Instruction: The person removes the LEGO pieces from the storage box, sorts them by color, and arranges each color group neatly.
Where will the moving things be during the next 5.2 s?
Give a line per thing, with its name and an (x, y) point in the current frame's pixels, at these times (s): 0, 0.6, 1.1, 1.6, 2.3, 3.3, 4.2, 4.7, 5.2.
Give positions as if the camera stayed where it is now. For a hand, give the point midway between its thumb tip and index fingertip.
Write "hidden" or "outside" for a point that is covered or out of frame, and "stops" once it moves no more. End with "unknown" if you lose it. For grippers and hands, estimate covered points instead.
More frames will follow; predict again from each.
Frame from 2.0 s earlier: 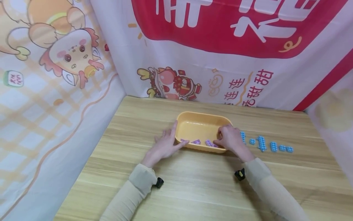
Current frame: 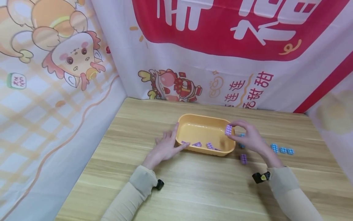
purple LEGO brick: (228, 130) (249, 139) (260, 151) (262, 160) (260, 162) (258, 166) stops
right hand: (226, 131) (244, 140) (256, 151) (257, 161) (255, 162) (241, 143) (209, 145) stops

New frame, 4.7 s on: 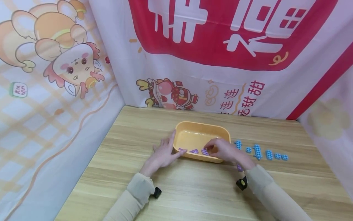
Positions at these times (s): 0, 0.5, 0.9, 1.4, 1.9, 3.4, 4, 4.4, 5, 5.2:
purple LEGO brick: (205, 152) (205, 152) (205, 152) (204, 152) (205, 151) (225, 140) (227, 143) (235, 144) (250, 153) (255, 157)
right hand: (203, 152) (203, 151) (203, 151) (200, 153) (199, 152) (220, 140) (223, 143) (229, 145) (244, 153) (249, 157)

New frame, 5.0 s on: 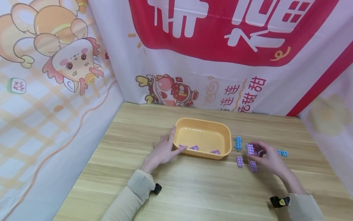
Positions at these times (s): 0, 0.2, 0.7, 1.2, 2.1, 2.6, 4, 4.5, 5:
purple LEGO brick: (250, 149) (255, 154) (263, 164) (264, 167) (263, 170) stops
purple LEGO brick: (216, 152) (216, 152) (216, 152) (216, 152) (216, 152) (216, 152) hidden (212, 146) (218, 136)
right hand: (244, 150) (249, 154) (257, 165) (259, 168) (256, 153) (242, 131) (210, 153) (207, 148) (214, 136)

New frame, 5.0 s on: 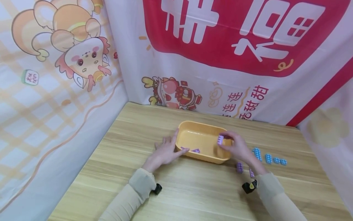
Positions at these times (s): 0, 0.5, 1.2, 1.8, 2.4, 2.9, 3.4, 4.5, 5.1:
purple LEGO brick: (220, 140) (233, 141) (252, 145) (268, 156) (273, 174) (272, 177) stops
right hand: (216, 140) (229, 140) (248, 145) (265, 156) (270, 175) (269, 177) (269, 176) (244, 133) (219, 138)

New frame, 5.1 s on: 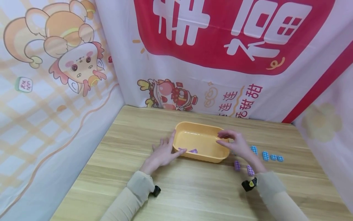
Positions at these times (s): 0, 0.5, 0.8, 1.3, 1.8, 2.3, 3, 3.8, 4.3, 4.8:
purple LEGO brick: (194, 151) (194, 151) (194, 151) (194, 149) (195, 147) (199, 143) (199, 141) (206, 140) (216, 142) (231, 145)
right hand: (215, 138) (203, 143) (198, 150) (193, 152) (189, 148) (192, 145) (194, 142) (200, 141) (210, 142) (225, 145)

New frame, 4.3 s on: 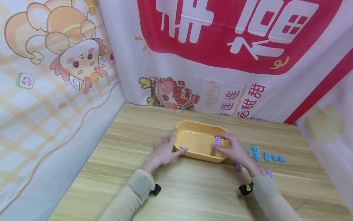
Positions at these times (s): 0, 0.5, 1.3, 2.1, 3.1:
purple LEGO brick: (217, 141) (232, 145) (268, 160) (283, 175) (280, 175)
right hand: (212, 141) (227, 144) (261, 160) (276, 173) (272, 172)

